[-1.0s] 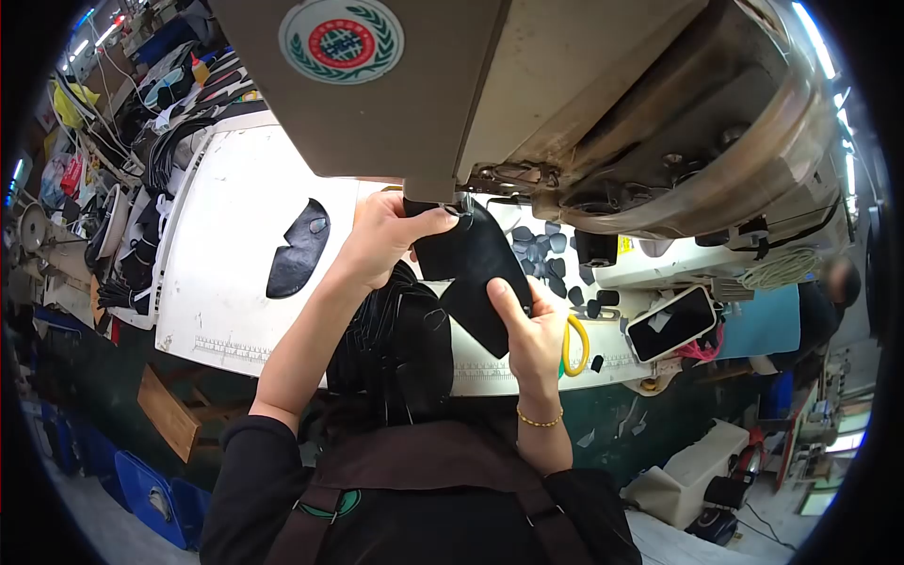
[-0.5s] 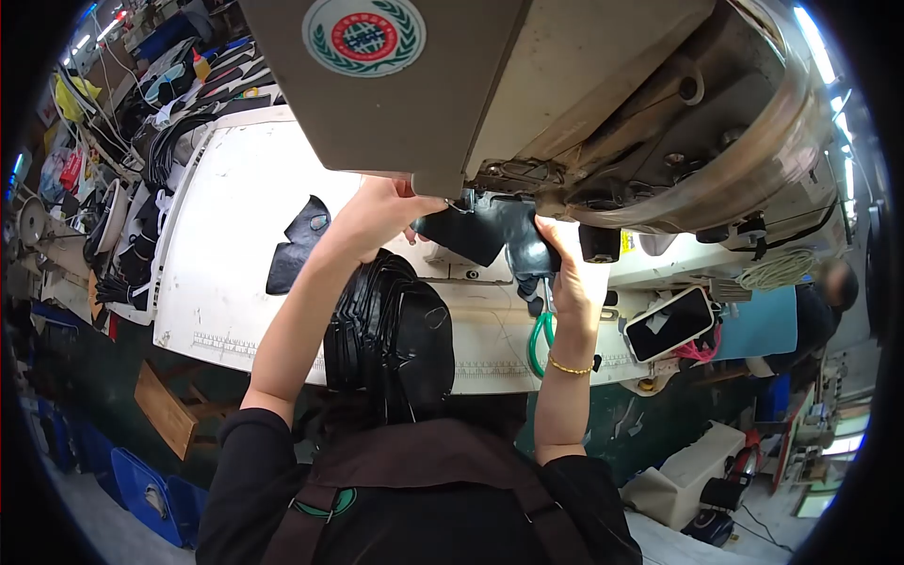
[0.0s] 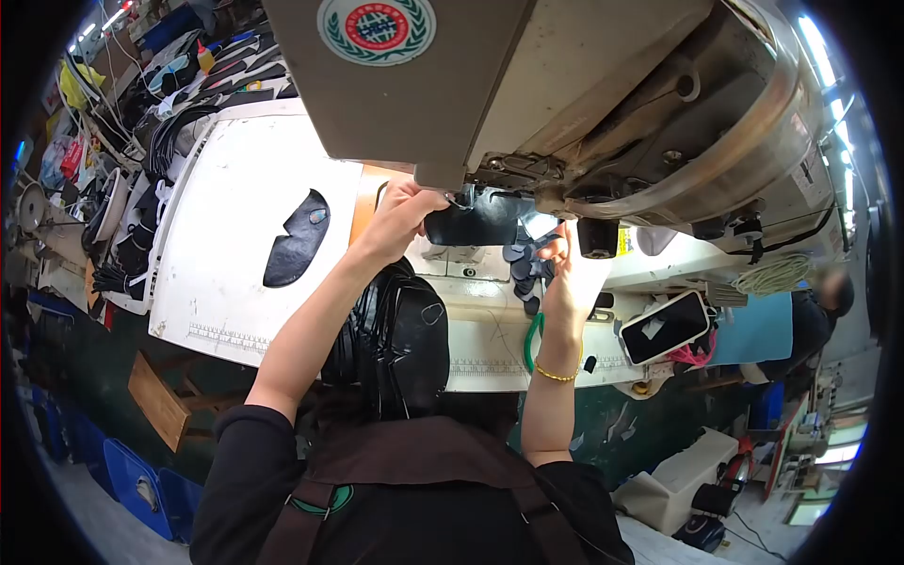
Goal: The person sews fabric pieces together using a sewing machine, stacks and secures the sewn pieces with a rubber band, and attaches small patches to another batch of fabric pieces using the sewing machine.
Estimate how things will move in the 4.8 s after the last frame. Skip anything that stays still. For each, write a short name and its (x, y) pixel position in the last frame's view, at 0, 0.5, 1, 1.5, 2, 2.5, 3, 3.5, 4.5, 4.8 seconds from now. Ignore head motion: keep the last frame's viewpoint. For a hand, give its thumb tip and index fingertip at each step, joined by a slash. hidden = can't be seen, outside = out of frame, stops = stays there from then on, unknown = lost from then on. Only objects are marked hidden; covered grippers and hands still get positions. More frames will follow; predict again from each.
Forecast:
black notched leather piece: (487, 219) (472, 209) (434, 195) (419, 184) (412, 219) (420, 234) (359, 210) (295, 238) stops
small black patch: hidden hidden hidden hidden hidden hidden hidden (569, 233) (463, 330) (463, 329)
left hand: (437, 197)/(446, 201) (437, 183)/(442, 203) (447, 203)/(443, 231) (441, 192)/(442, 227) (443, 177)/(437, 165) (443, 190)/(434, 177) (365, 155)/(368, 160) (365, 284)/(344, 259) (445, 347)/(398, 278) (445, 361)/(414, 306)
right hand: (557, 244)/(559, 234) (552, 250)/(560, 240) (495, 252)/(489, 227) (492, 237)/(488, 206) (488, 237)/(481, 211) (496, 249)/(490, 226) (568, 256)/(572, 247) (575, 250)/(580, 240) (469, 345)/(468, 334) (466, 345)/(466, 336)

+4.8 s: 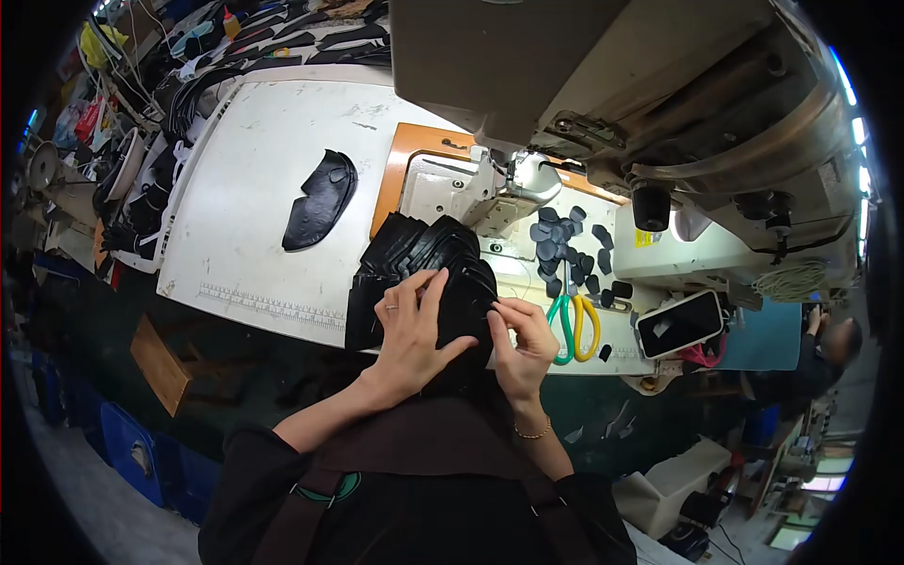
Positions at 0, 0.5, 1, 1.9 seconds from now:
black curved leather piece: (460, 323) (442, 320) (450, 278) (471, 214)
small black patch: (492, 302) (472, 290) (478, 261) (498, 182)
left hand: (470, 334)/(445, 274) (458, 296)/(454, 297) (462, 255)/(456, 261) (488, 176)/(487, 182)
right hand: (493, 319)/(494, 309) (485, 307)/(489, 300) (481, 278)/(487, 276) (511, 201)/(498, 217)

